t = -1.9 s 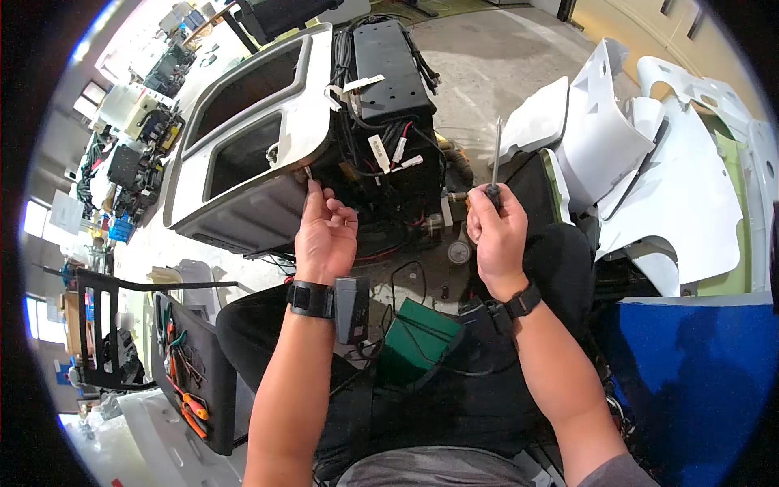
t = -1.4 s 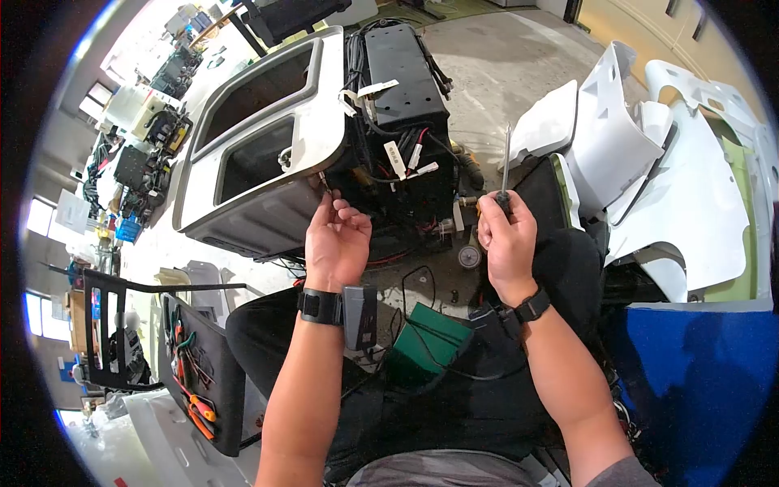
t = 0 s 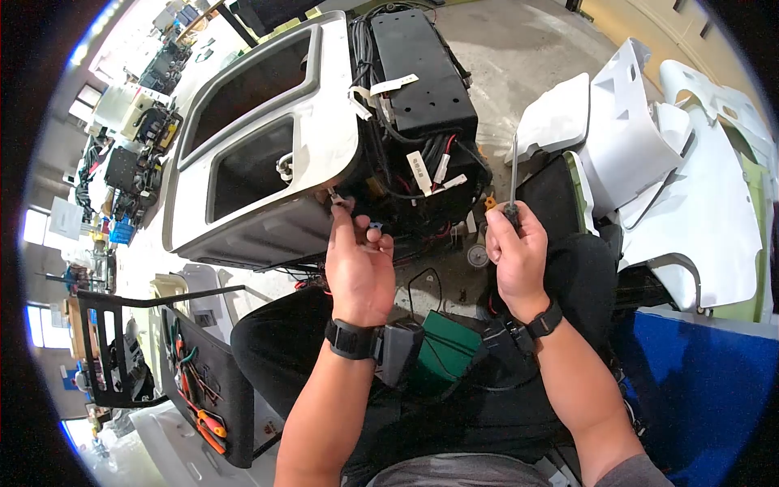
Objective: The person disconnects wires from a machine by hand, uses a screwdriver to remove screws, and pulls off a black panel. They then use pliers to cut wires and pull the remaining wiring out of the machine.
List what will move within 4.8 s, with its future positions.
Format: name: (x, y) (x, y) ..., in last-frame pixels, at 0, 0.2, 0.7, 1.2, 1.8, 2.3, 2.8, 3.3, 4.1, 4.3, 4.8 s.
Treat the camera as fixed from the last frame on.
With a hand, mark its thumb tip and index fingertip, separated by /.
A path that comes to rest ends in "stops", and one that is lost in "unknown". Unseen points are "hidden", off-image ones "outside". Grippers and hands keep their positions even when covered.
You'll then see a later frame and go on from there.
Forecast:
black-handled screwdriver: (512, 192) (510, 190) (510, 192) (507, 188) (504, 183) (502, 192) (502, 189) (498, 191) (510, 176) (510, 162) (410, 246)
left hand: (340, 210)/(351, 205) (335, 208)/(344, 213) (338, 213)/(342, 203) (332, 200)/(347, 201) (341, 215)/(350, 214) (337, 208)/(352, 213) (357, 224)/(368, 217) (404, 207)/(404, 201) (320, 257)/(326, 242) (296, 264)/(300, 252) (392, 279)/(394, 256)

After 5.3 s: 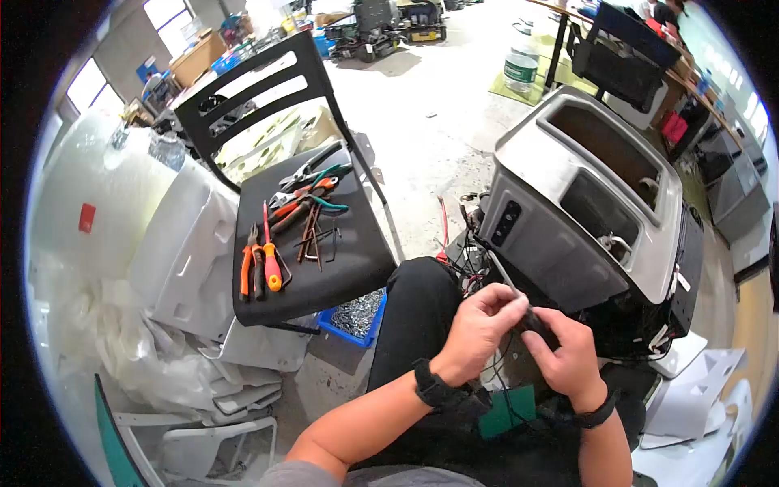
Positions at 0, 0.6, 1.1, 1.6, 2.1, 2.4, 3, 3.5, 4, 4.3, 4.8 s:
black-handled screwdriver: (516, 295) (337, 244) (325, 251) (316, 251) (315, 232) (384, 192) (346, 253) stops
black cable with white label: (658, 335) (658, 335) (658, 335) (658, 335) (658, 335) (658, 335) (658, 335) (668, 326) (665, 331) (647, 363) (642, 366)
left hand: (521, 301)/(524, 299) (321, 239)/(332, 234) (322, 252)/(339, 255) (314, 254)/(335, 254) (325, 229)/(342, 229) (400, 195)/(420, 204) (643, 341)/(633, 340) (663, 326)/(660, 334) (663, 318)/(667, 329) (654, 325)/(657, 342) (651, 325)/(651, 343)
right hand: (529, 335)/(534, 309) (503, 331)/(504, 314) (532, 348)/(529, 336) (548, 364)/(547, 353) (585, 376)/(584, 366) (661, 361)/(658, 354) (657, 358)/(653, 354) (654, 362)/(653, 362) (677, 357)/(667, 358) (673, 339)/(651, 347) (667, 338)/(651, 342)

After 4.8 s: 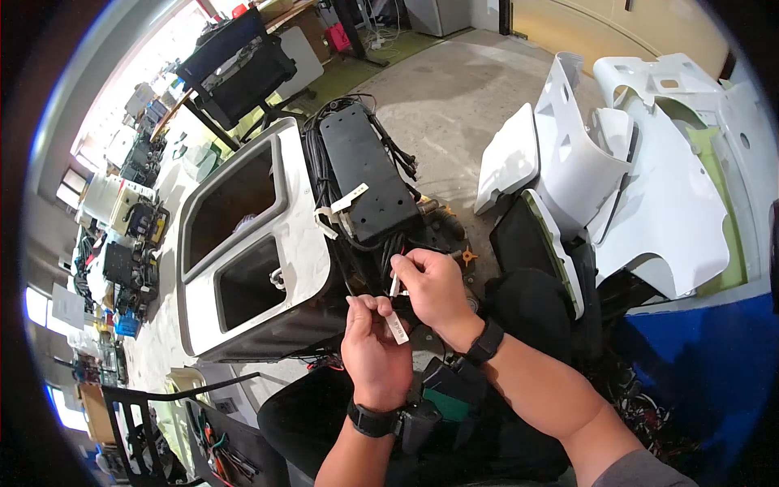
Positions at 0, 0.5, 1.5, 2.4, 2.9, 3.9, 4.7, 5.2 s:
black cable with white label: (396, 326) (391, 311) (385, 313) (362, 280) (378, 234) (378, 304) (400, 313) (404, 306)
red and black wire with white connector: (396, 284) (397, 280) (397, 283) (367, 260) (380, 253) (398, 269) stops
left hand: (349, 298)/(371, 306) (341, 299)/(366, 295) (347, 272)/(369, 284) (311, 239)/(334, 241) (344, 204)/(364, 213) (295, 273)/(358, 259) (401, 306)/(412, 302) (386, 305)/(383, 294)
right hand: (397, 257)/(398, 276) (400, 257)/(404, 281) (400, 256)/(397, 276) (378, 264)/(386, 256) (393, 259)/(399, 251) (456, 228)/(460, 219) (430, 309)/(441, 300) (424, 336)/(431, 320)

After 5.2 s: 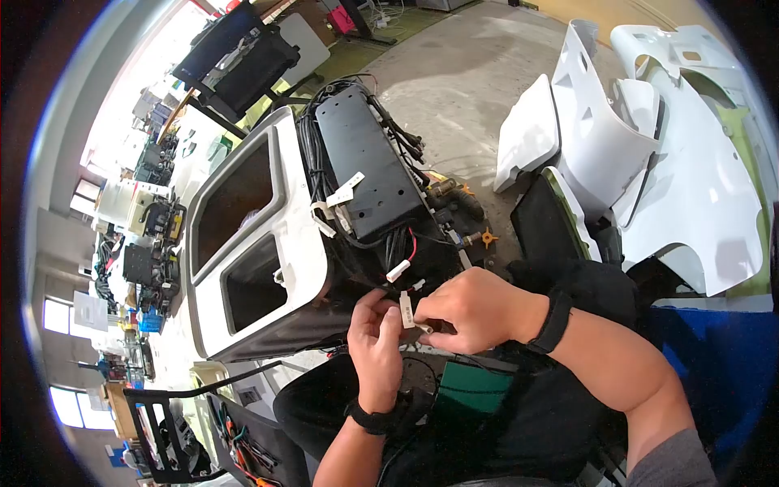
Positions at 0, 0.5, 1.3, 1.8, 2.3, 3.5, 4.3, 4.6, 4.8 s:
wire bundle with white tags and connectors: (330, 208) (330, 208) (331, 207) (327, 209) (328, 202) (318, 185) (315, 188) stops
left hand: (390, 306)/(389, 293) (405, 292)/(404, 302) (317, 304)/(315, 286) (298, 227)/(304, 226) (309, 193)/(324, 209) (291, 170)/(313, 175) (287, 167)/(314, 174) (281, 170)/(304, 178) (287, 168)/(302, 179)
right hand: (430, 340)/(438, 323) (416, 279)/(426, 276) (335, 235)/(338, 227) (338, 238)/(342, 231) (322, 232)/(339, 227) (311, 207)/(326, 200) (306, 209)/(326, 217) stops

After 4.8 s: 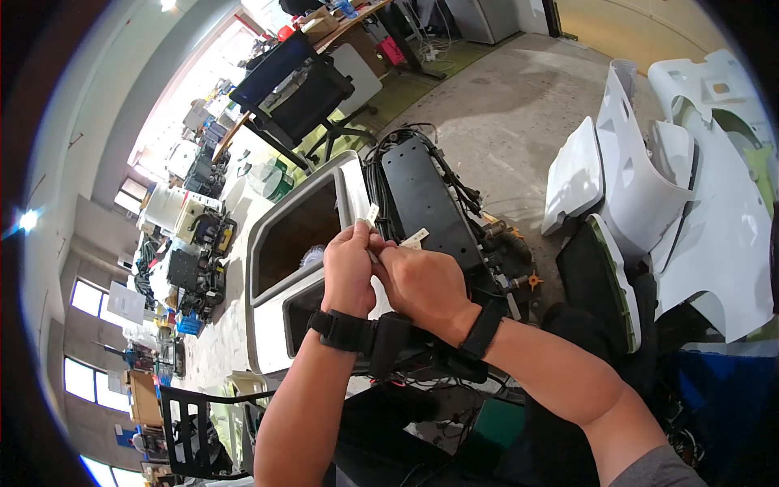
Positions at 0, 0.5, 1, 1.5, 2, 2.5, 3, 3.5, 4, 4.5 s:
wire bundle with white tags and connectors: (382, 239) (378, 240) (376, 240) (381, 240) (401, 227) (433, 222) (446, 203) (448, 203) (450, 203) (428, 209)
left hand: (360, 218)/(375, 231) (359, 220)/(373, 234) (360, 215)/(371, 226) (366, 213)/(376, 221) (375, 236)/(392, 224) (412, 264)/(406, 264) (403, 243)/(397, 243) (406, 251)/(406, 253) (399, 271)/(385, 246) (299, 352)/(292, 339)
right hand: (382, 264)/(395, 270) (384, 268)/(398, 269) (383, 269)/(389, 265) (382, 267)/(393, 267) (396, 240)/(409, 245) (389, 232)/(416, 241) (385, 205)/(409, 219) (395, 206)/(424, 214) (398, 223)/(416, 231) (459, 225)/(471, 196)

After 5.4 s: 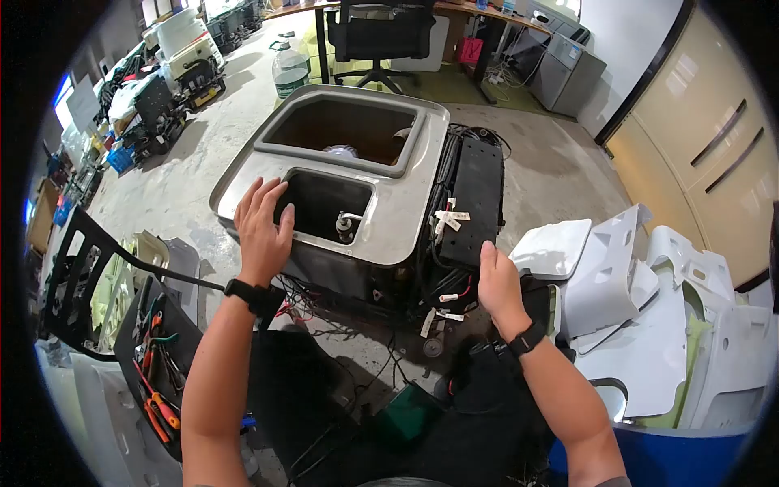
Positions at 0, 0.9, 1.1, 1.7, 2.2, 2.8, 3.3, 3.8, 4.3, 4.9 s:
machine with gray tank and black panel: (365, 205) (365, 205) (365, 205) (365, 205) (365, 205) (365, 205) (365, 205) (365, 205) (365, 205) (379, 183)
left hand: (287, 208)/(283, 184) (302, 256)/(300, 252) (322, 256)/(313, 244) (323, 242)/(318, 239) (316, 247)/(314, 245) (316, 249)/(307, 242) (343, 283)/(326, 253) (333, 272)/(333, 265) (320, 277)/(329, 275) (321, 259)/(322, 258)
right hand: (487, 242)/(484, 264) (471, 246)/(474, 239) (456, 259)/(459, 250) (459, 262)/(460, 253) (475, 184)/(481, 179) (476, 135)/(487, 143) (460, 134)/(477, 135) (464, 134)/(483, 136) (468, 139)/(490, 141) (493, 163)/(521, 170)

